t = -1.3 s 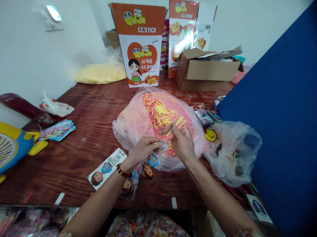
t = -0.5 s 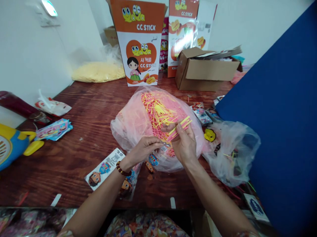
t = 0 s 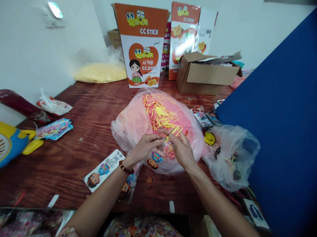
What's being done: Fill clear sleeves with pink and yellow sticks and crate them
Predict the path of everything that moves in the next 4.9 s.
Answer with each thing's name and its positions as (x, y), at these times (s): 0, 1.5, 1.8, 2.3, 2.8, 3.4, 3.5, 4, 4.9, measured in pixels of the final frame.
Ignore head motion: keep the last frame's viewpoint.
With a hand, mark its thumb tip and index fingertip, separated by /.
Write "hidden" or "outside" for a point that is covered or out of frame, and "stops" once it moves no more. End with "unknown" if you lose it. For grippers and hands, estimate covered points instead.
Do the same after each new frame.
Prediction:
clear sleeve with cartoon print: (157, 155) (151, 151) (139, 164) (105, 190) (125, 179) (126, 182) stops
clear sleeve with cartoon print: (104, 169) (104, 169) (104, 169) (104, 169) (104, 169) (104, 169) (104, 169) (111, 165) (98, 163)
bunch of pink and yellow sticks: (172, 135) (157, 137) (152, 142) (128, 165) (133, 165) stops
bunch of pink and yellow sticks: hidden hidden hidden hidden hidden hidden hidden (179, 127) (179, 135)
left hand: (166, 141)/(165, 146) (162, 143)/(160, 143) (155, 149)/(154, 149) (125, 169)/(124, 171) (127, 165)/(125, 155) (113, 155)/(112, 153) (113, 154)/(112, 153) (113, 154)/(110, 155) (104, 143)/(103, 143)
right hand: (168, 135)/(164, 133) (163, 137)/(163, 137) (157, 140)/(158, 143) (150, 151)/(152, 157) (180, 132)/(179, 132) (178, 133)/(175, 132) (179, 133)/(176, 132) (177, 128)/(178, 131) (177, 132)/(176, 133)

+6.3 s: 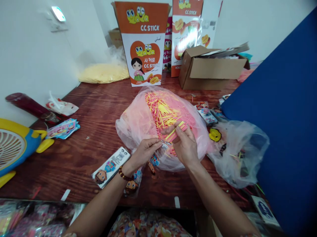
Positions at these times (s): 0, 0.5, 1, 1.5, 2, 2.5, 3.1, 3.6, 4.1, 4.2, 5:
clear sleeve with cartoon print: (155, 159) (158, 157) (160, 150) (155, 144) (153, 146) (153, 148) (153, 153) (154, 152) (156, 156) (156, 156) (159, 154)
bunch of pink and yellow sticks: (176, 132) (174, 133) (166, 142) (161, 137) (159, 134) (158, 136) (158, 142) (159, 142) (161, 144) (161, 145) (164, 146)
left hand: (163, 143)/(162, 150) (164, 141)/(161, 149) (167, 137)/(168, 140) (161, 132)/(161, 130) (161, 141)/(160, 142) (159, 143)/(159, 143) (160, 148)/(159, 151) (160, 148)/(160, 151) (162, 150)/(158, 155) (163, 151)/(157, 157) (164, 151)/(161, 152)
right hand: (178, 126)/(176, 125) (174, 130)/(171, 130) (171, 131)/(164, 129) (168, 135)/(168, 137) (162, 138)/(163, 137) (158, 139)/(162, 143) (159, 132)/(160, 136) (161, 131)/(164, 137) (162, 138)/(161, 140) (161, 138)/(161, 141) (175, 117)/(176, 120)

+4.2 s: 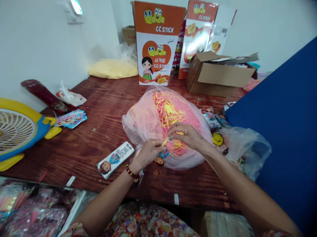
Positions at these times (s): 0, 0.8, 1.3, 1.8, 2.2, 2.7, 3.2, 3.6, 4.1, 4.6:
clear sleeve with cartoon print: (163, 152) (166, 151) (167, 150) (152, 156) (143, 163) stops
bunch of pink and yellow sticks: (167, 143) (169, 144) (167, 141) (152, 147) (142, 156) stops
left hand: (169, 148)/(163, 153) (170, 148)/(166, 149) (170, 147)/(168, 145) (153, 154)/(151, 150) (140, 160)/(139, 156) (123, 148)/(121, 141) (123, 149)/(122, 145) stops
right hand: (169, 136)/(168, 138) (186, 117)/(186, 119) (171, 133)/(171, 135) (161, 141)/(162, 143) (174, 133)/(174, 138) (184, 128)/(183, 128) (186, 128)/(184, 128) (190, 129)/(186, 129) (186, 130)/(183, 130) (186, 125)/(190, 128)

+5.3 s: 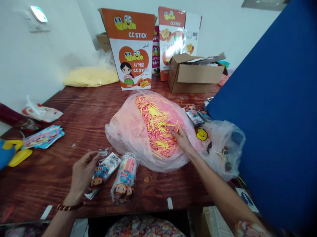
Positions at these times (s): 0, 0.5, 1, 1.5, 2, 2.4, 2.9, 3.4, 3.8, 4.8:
clear sleeve with cartoon print: (101, 170) (105, 169) (129, 168) (131, 173) (134, 175) (135, 175) (141, 168) (140, 167) (144, 167) (150, 154)
bunch of pink and yellow sticks: (176, 130) (177, 129) (168, 131) (165, 135) (172, 140) (173, 140) (171, 132) (157, 138) (166, 132) (158, 138)
left hand: (101, 155)/(100, 154) (107, 155)/(104, 154) (137, 153)/(135, 155) (138, 156)/(136, 160) (140, 158)/(137, 162) (141, 159)/(138, 163) (148, 152)/(145, 155) (149, 151)/(147, 156) (149, 151)/(149, 158) (154, 142)/(155, 143)
right hand: (172, 132)/(172, 131) (174, 128)/(173, 128) (165, 132)/(167, 135) (165, 139)/(165, 140) (173, 145)/(170, 146) (175, 144)/(171, 145) (166, 136)/(166, 136) (154, 141)/(156, 142) (163, 127)/(162, 127) (156, 133)/(149, 132)

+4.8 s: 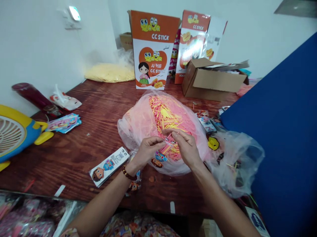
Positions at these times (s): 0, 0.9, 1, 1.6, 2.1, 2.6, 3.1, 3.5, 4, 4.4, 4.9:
clear sleeve with cartoon print: (160, 154) (150, 149) (150, 150) (139, 156) (127, 174) (137, 173) stops
clear sleeve with cartoon print: (109, 166) (109, 166) (109, 166) (109, 166) (109, 166) (109, 166) (109, 166) (109, 166) (116, 162) (115, 163) (111, 164)
bunch of pink and yellow sticks: (169, 140) (162, 139) (161, 140) (152, 143) (134, 162) stops
left hand: (167, 143)/(167, 144) (158, 141)/(159, 138) (160, 146)/(160, 142) (153, 151)/(151, 152) (134, 168)/(134, 166) (123, 160)/(120, 151) (116, 155)/(114, 152) (118, 155)/(116, 151) (118, 153)/(117, 149) (118, 150)/(116, 150) (113, 147)/(111, 149)
right hand: (170, 134)/(163, 132) (162, 141)/(166, 147) (161, 139)/(167, 146) (153, 146)/(155, 151) (144, 155)/(144, 159) (182, 140)/(180, 141) (180, 135)/(179, 134) (182, 135)/(181, 135) (182, 133)/(184, 136) (180, 131)/(181, 133) (181, 133)/(181, 135)

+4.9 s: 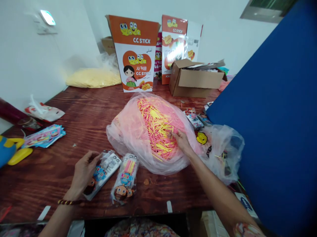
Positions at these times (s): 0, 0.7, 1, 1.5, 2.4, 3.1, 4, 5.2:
clear sleeve with cartoon print: (99, 173) (130, 168) (145, 163) (144, 163) (148, 164) (150, 159) (137, 153) (135, 159)
bunch of pink and yellow sticks: (174, 133) (169, 136) (171, 134) (164, 138) (168, 134) (158, 143) (147, 143) (142, 149)
left hand: (103, 155)/(101, 157) (140, 152)/(137, 155) (153, 148)/(151, 152) (152, 149)/(149, 155) (154, 151)/(153, 158) (156, 146)/(158, 150) (143, 140)/(147, 142) (144, 156)/(146, 155)
right hand: (170, 132)/(171, 134) (164, 138)/(164, 139) (169, 134)/(167, 133) (160, 139)/(161, 142) (168, 130)/(166, 130) (161, 135)/(153, 137) (157, 138)/(157, 137) (145, 140)/(148, 145)

